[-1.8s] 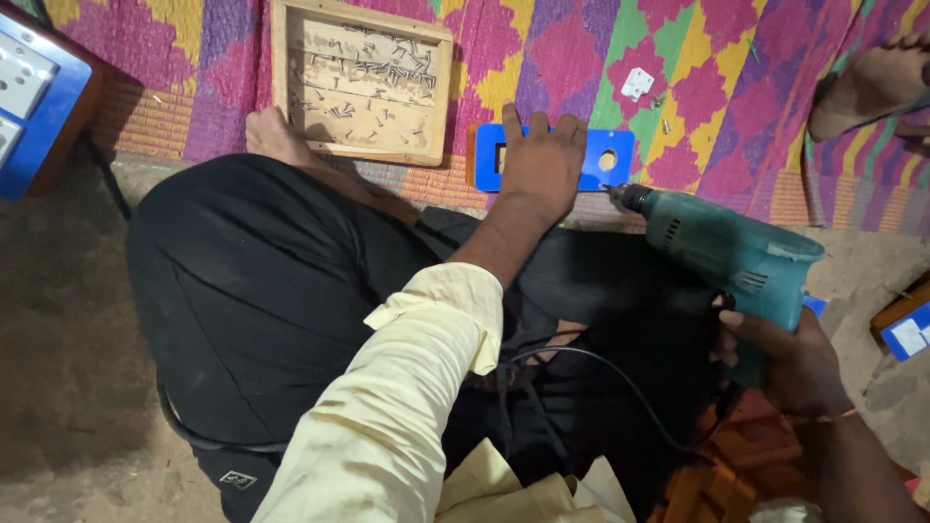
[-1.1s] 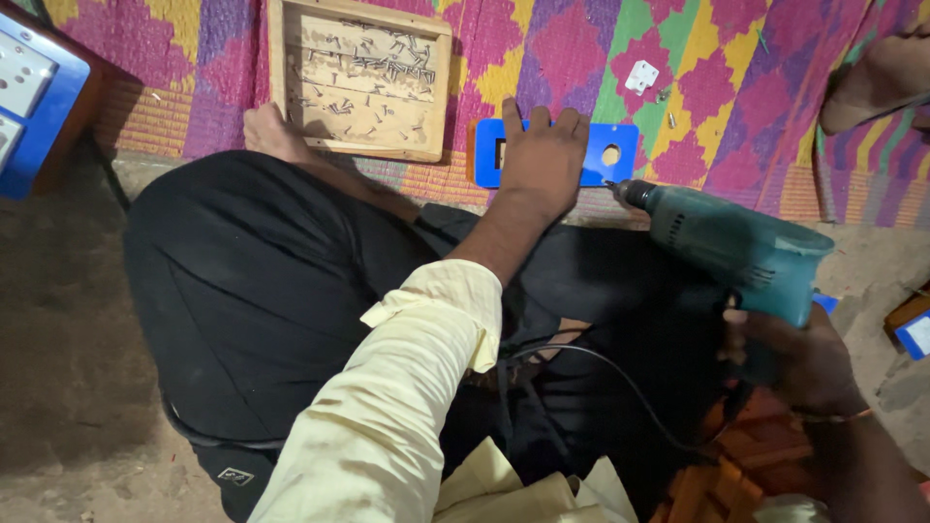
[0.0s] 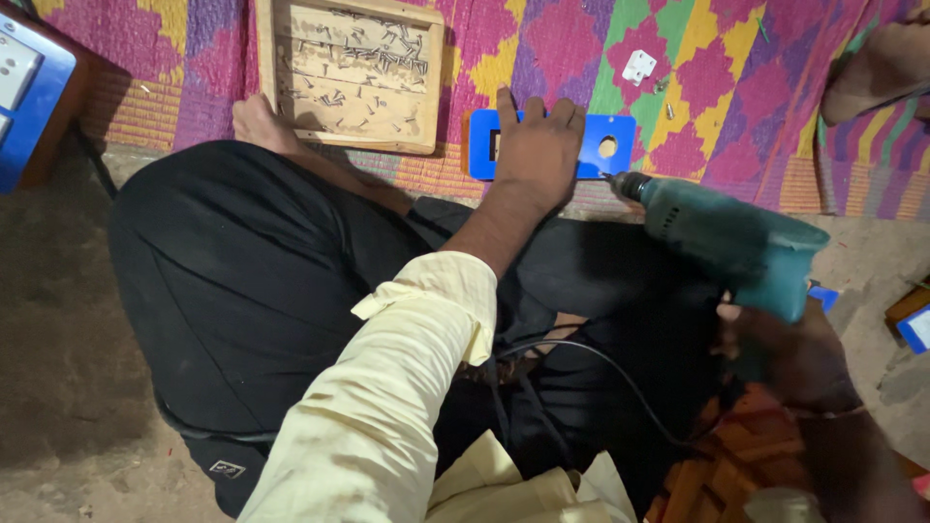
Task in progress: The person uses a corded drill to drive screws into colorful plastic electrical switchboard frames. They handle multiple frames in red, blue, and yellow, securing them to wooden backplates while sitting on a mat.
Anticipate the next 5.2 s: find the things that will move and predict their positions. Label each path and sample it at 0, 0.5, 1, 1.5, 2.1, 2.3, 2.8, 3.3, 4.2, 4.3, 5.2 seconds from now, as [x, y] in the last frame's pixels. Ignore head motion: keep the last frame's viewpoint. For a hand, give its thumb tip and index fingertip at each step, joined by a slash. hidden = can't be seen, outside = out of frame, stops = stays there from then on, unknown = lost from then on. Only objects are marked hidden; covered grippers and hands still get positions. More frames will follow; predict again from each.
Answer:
teal corded drill: [738, 248] [741, 242] [744, 239] [745, 247] [760, 250] [758, 248] [753, 245] [746, 241] [722, 233] stops
left hand: [568, 140]/[574, 111] [569, 138]/[575, 111] [570, 137]/[575, 109] [567, 140]/[574, 112] [563, 181]/[578, 109] [573, 172]/[574, 120] [590, 189]/[607, 166] [591, 190]/[604, 180] [600, 180]/[596, 169] [597, 183]/[598, 168] [593, 176]/[592, 154]
right hand: [723, 308]/[727, 302] [730, 303]/[731, 298] [735, 301]/[737, 299] [735, 307]/[734, 299] [745, 314]/[736, 291] [746, 310]/[732, 284] [739, 302]/[729, 284] [743, 293]/[722, 274] [711, 274]/[695, 267] [708, 273]/[695, 266] [707, 273]/[687, 261]

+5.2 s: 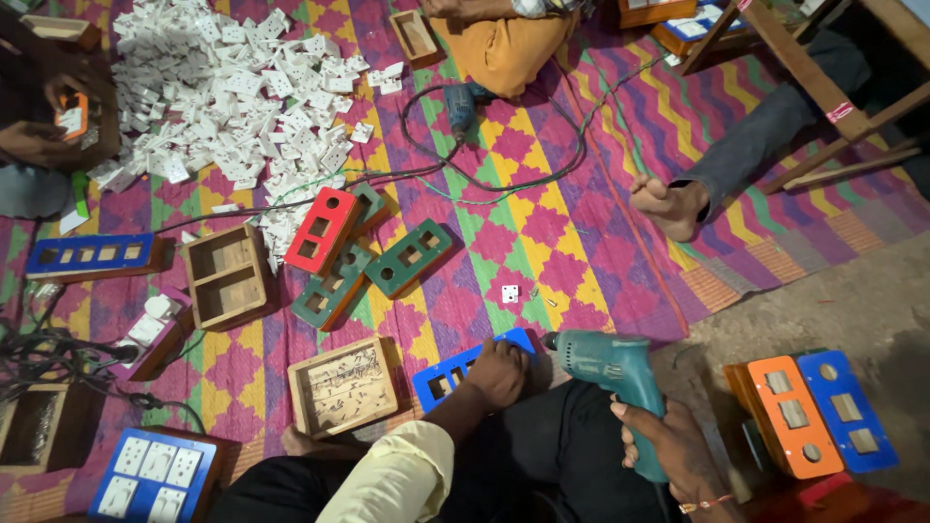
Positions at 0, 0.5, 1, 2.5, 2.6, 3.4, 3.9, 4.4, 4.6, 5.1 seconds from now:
blue switchboard frame on wooden box: [474, 370] [476, 370] [473, 372] [475, 372] [475, 372] [475, 372] [475, 372] [475, 372] [480, 370] [459, 316]
left hand: [524, 375]/[517, 360] [524, 375]/[516, 370] [522, 370]/[521, 356] [375, 333]/[381, 341] [376, 329]/[381, 334] [380, 361]/[372, 340] [337, 346]/[329, 325] [403, 366]/[378, 333] [469, 406]/[451, 348] [456, 362]/[427, 319]

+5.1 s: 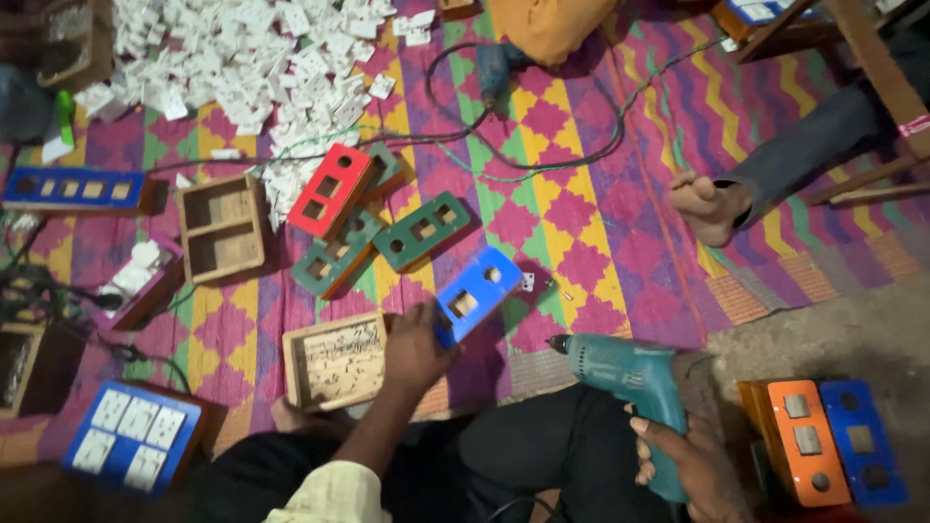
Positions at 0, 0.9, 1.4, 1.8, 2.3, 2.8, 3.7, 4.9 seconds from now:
teal corded drill: [631, 378] [607, 355] [637, 393] [633, 400] [627, 393] [588, 393] [580, 396] [563, 392]
blue switchboard frame on wooden box: [468, 299] hidden hidden [405, 153] [405, 153] [405, 153] [405, 153] hidden
yellow switchboard frame on wooden box: hidden outside outside outside [467, 333] [454, 356] [456, 367] [448, 367]
left hand: [461, 348]/[435, 299] [764, 439]/[762, 391] outside outside [447, 386]/[449, 336] [438, 391]/[441, 324] [439, 395]/[445, 341] [437, 395]/[441, 338]
right hand: [636, 423]/[629, 414] [622, 432]/[623, 445] [622, 441]/[622, 446] [620, 445]/[614, 442] [625, 433]/[621, 423] [601, 446]/[595, 427] [596, 453]/[592, 431] [577, 443]/[576, 427]

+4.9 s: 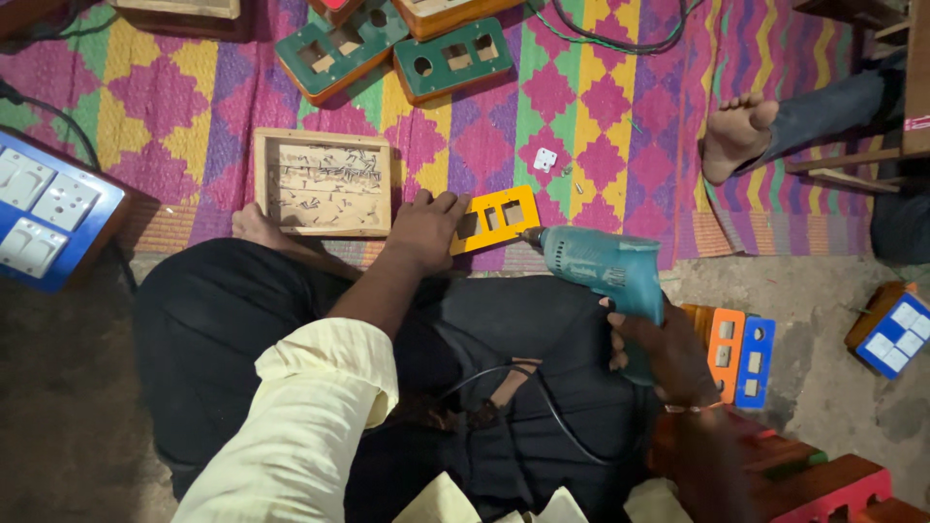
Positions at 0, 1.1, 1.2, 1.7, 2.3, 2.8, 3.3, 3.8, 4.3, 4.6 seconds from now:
teal corded drill: [610, 270] [602, 236] [604, 237] [620, 223] [593, 202] [591, 204] [590, 203] [590, 205] [588, 203] [577, 191]
left hand: [447, 251]/[468, 193] [452, 230]/[465, 191] [452, 234]/[464, 192] [446, 241]/[464, 194] [450, 243]/[463, 195] [449, 240]/[463, 195] [452, 247]/[462, 197] [455, 238]/[463, 196] stops
right hand: [618, 317]/[608, 305] [608, 276]/[616, 280] [614, 275]/[623, 281] [629, 264]/[621, 258] [598, 246]/[595, 241] [597, 247]/[593, 240] [597, 247]/[593, 240] [597, 249]/[591, 241] [592, 246]/[589, 241] [585, 236]/[594, 246]

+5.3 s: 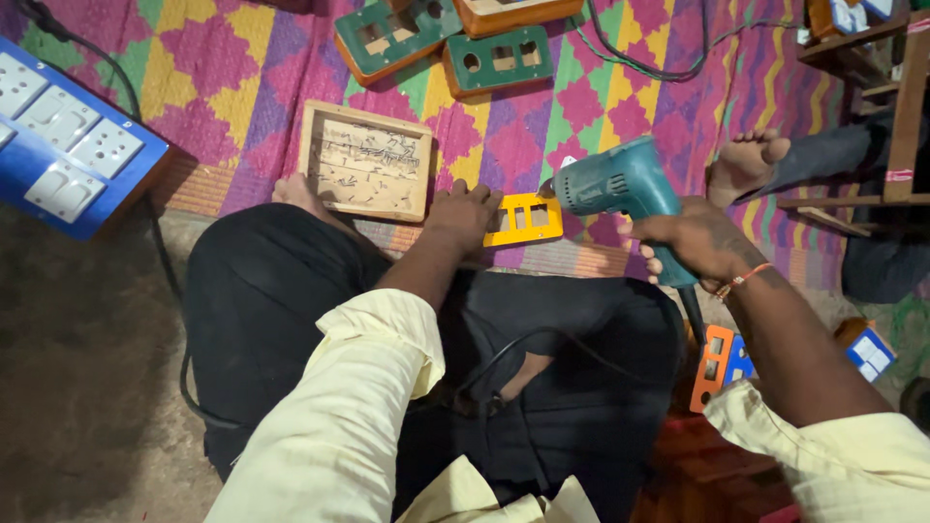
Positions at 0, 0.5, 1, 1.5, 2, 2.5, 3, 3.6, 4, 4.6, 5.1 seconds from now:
teal corded drill: [622, 187] [631, 190] [680, 237] [583, 269] [570, 266] [565, 266] [565, 266] [546, 260] [547, 258] [548, 242] [561, 242]
left hand: [494, 225]/[500, 192] [502, 217]/[502, 190] [502, 217]/[513, 178] [455, 202]/[450, 196] [445, 198]/[444, 192] [444, 194]/[444, 190] [443, 195]/[444, 191] [448, 187]/[447, 187] stops
right hand: [627, 229]/[635, 239] [637, 228]/[638, 235] [682, 283]/[668, 271] [590, 319]/[581, 305] [576, 316]/[566, 303] [574, 315]/[564, 304] [572, 315]/[564, 304] [554, 314]/[574, 331] [556, 310]/[573, 320] [556, 295]/[568, 295] [574, 292]/[587, 299]

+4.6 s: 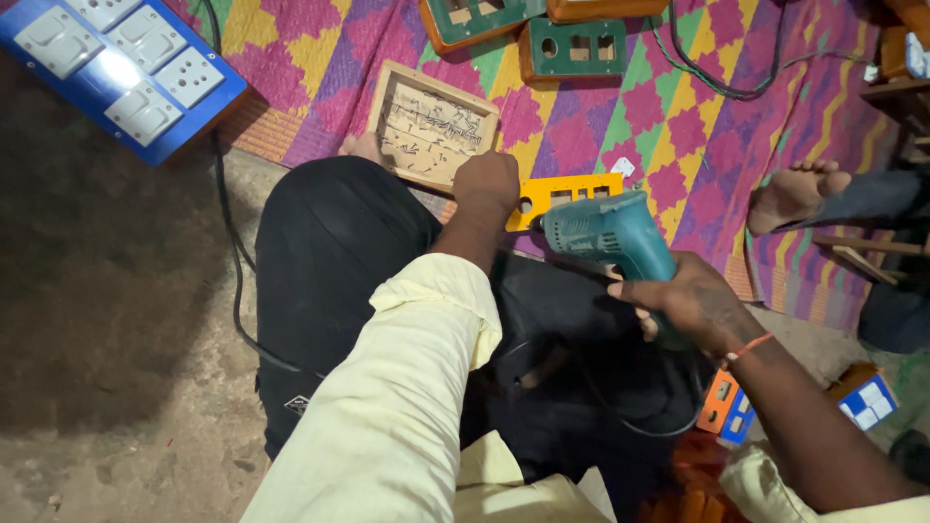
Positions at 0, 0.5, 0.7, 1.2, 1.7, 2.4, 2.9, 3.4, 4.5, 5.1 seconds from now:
teal corded drill: [613, 238] [626, 240] [623, 239] [626, 239] [630, 212] [619, 205] [621, 194] [622, 176] [706, 267] [724, 347]
yellow switchboard frame on wooden box: [562, 200] [561, 199] [562, 200] [564, 201] [554, 210] [546, 210] [549, 212] [565, 211] [565, 205] [577, 207]
left hand: [507, 173]/[505, 171] [505, 167]/[503, 169] [505, 168]/[503, 169] [507, 171]/[505, 172] [506, 168]/[503, 170] [505, 171]/[503, 172] [504, 172]/[503, 173] [507, 169]/[506, 170] [512, 181]/[509, 174] [535, 190]/[537, 183]
right hand: [615, 291]/[624, 293] [632, 290]/[641, 300] [632, 289]/[636, 295] [635, 290]/[642, 301] [633, 262]/[630, 264] [625, 252]/[620, 254] [624, 241]/[629, 256] [628, 227]/[638, 244] [711, 320]/[696, 304] [736, 406]/[696, 372]

